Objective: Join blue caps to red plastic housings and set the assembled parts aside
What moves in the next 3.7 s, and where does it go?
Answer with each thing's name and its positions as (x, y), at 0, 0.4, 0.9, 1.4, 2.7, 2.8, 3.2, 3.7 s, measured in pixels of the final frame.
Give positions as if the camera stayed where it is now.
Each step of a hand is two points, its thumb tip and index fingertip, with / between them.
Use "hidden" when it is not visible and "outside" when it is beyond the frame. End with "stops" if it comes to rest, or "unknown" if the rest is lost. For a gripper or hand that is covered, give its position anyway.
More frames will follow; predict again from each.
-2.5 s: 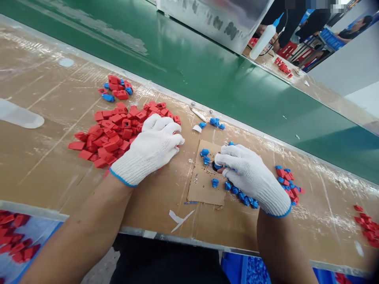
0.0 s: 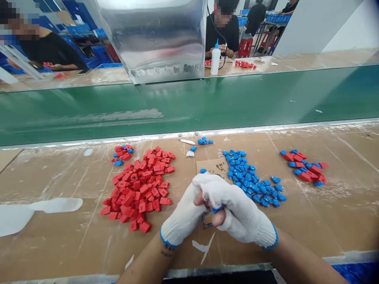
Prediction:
blue plastic cap: (216, 210) (294, 172) hidden hidden hidden hidden hidden hidden
blue plastic cap: hidden hidden hidden hidden (215, 178) (215, 179) (218, 178) (211, 171)
left hand: (217, 193)/(212, 193) (161, 166)/(155, 160) unknown
right hand: (203, 218)/(211, 215) (289, 161)/(291, 157) (311, 160)/(312, 157) (281, 171)/(274, 169) (223, 176)/(210, 177) (223, 176)/(210, 176) (227, 174)/(219, 176) (214, 171)/(220, 172)

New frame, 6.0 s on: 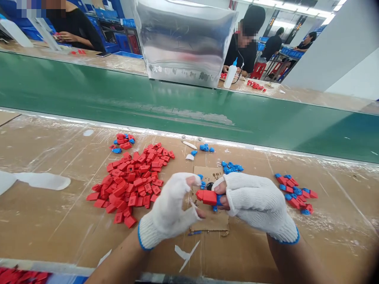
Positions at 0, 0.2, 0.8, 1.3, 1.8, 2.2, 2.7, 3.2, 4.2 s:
red plastic housing: (208, 197) (211, 193) (236, 179) hidden hidden hidden hidden hidden hidden
blue plastic cap: (219, 200) (222, 196) (243, 180) hidden hidden hidden hidden hidden hidden
red plastic housing: hidden hidden hidden hidden (171, 165) (177, 167) (177, 167) (177, 167) (182, 171)
blue plastic cap: hidden hidden hidden hidden hidden (236, 160) (200, 186) (211, 184) (218, 181)
left hand: (203, 205)/(197, 183) (180, 176)/(175, 163) (158, 167)/(155, 160) (161, 164)/(155, 158) (172, 171)/(170, 160) (178, 171)/(182, 162) (201, 188)/(202, 200) (182, 166)/(178, 160) (186, 174)/(177, 171)
right hand: (220, 201)/(230, 219) (224, 197)/(233, 215) (249, 180)/(252, 188) (275, 177)/(271, 177) (248, 170)/(243, 169) (238, 165)/(232, 160) (201, 188)/(207, 204) (223, 183)/(214, 189) (221, 182)/(220, 178)

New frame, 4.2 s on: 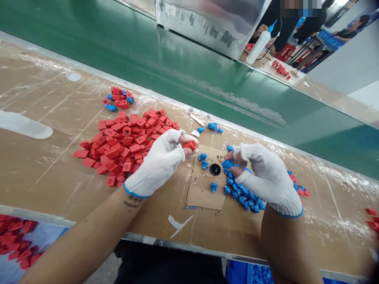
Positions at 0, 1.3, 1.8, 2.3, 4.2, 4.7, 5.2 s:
red plastic housing: (190, 145) (200, 164) (204, 168) (204, 172) hidden hidden hidden
blue plastic cap: (228, 164) (209, 164) (211, 168) (213, 172) hidden hidden hidden
blue plastic cap: hidden hidden hidden hidden hidden (259, 148) (245, 156)
left hand: (195, 149)/(184, 144) (202, 170)/(193, 171) (202, 171)/(196, 178) (209, 176)/(211, 168) (159, 158)/(166, 155) (160, 156)/(161, 156) (163, 152)/(164, 159)
right hand: (231, 166)/(233, 162) (211, 166)/(219, 178) (217, 171)/(223, 186) (221, 173)/(230, 194) (289, 160)/(280, 162) (259, 153)/(256, 153) (233, 170)/(226, 175)

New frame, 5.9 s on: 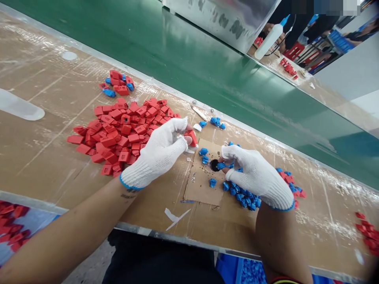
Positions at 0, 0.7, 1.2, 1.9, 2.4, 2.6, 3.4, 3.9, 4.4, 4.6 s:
red plastic housing: (191, 138) (204, 153) (206, 161) (209, 162) (208, 161) (206, 162) hidden hidden hidden hidden
blue plastic cap: (221, 166) (239, 156) (219, 161) (216, 163) (219, 163) (215, 164) hidden hidden hidden hidden
red plastic housing: hidden hidden hidden hidden hidden hidden hidden hidden (159, 129) (199, 159)
left hand: (193, 139)/(191, 130) (207, 160)/(204, 148) (209, 168)/(204, 162) (210, 167)/(205, 164) (212, 162)/(208, 171) (208, 163)/(205, 173) (155, 139)/(153, 134) (157, 132)/(157, 133) (173, 133)/(156, 121) (205, 163)/(194, 158)
right hand: (233, 171)/(223, 162) (238, 163)/(256, 163) (220, 165)/(230, 181) (225, 165)/(229, 182) (227, 164)/(236, 177) (221, 166)/(233, 180) (292, 176)/(284, 174) (250, 171)/(248, 169) unknown

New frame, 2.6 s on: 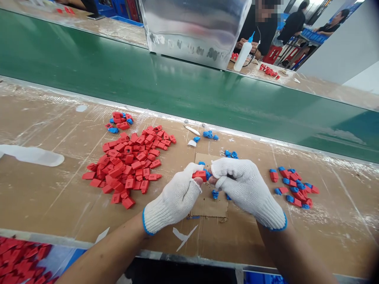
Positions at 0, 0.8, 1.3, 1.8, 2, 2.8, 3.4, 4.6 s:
red plastic housing: hidden hidden hidden (153, 155) (189, 175) (190, 171) (165, 145) (206, 175)
blue plastic cap: hidden hidden hidden hidden hidden (212, 171) (213, 175) (230, 168)
left hand: (201, 176)/(202, 186) (155, 161)/(154, 157) (157, 155)/(157, 155) (164, 157)/(150, 150) (193, 178)/(186, 174) (198, 169)/(198, 170) (176, 148)/(170, 139) (209, 182)/(205, 179)
right hand: (214, 176)/(225, 188) (295, 172)/(287, 172) (252, 175)/(249, 173) unknown

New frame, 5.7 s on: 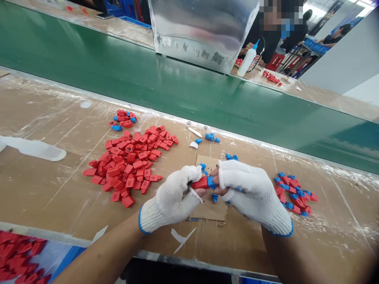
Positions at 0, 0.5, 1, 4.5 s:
blue plastic cap: (211, 182) (208, 188) (207, 193) hidden
left hand: (201, 186)/(199, 186) (197, 188)/(204, 184) (199, 198)/(206, 191) (180, 162)/(173, 148)
right hand: (213, 184)/(219, 196) (208, 191)/(218, 206) (208, 192)/(216, 208) (272, 167)/(270, 171)

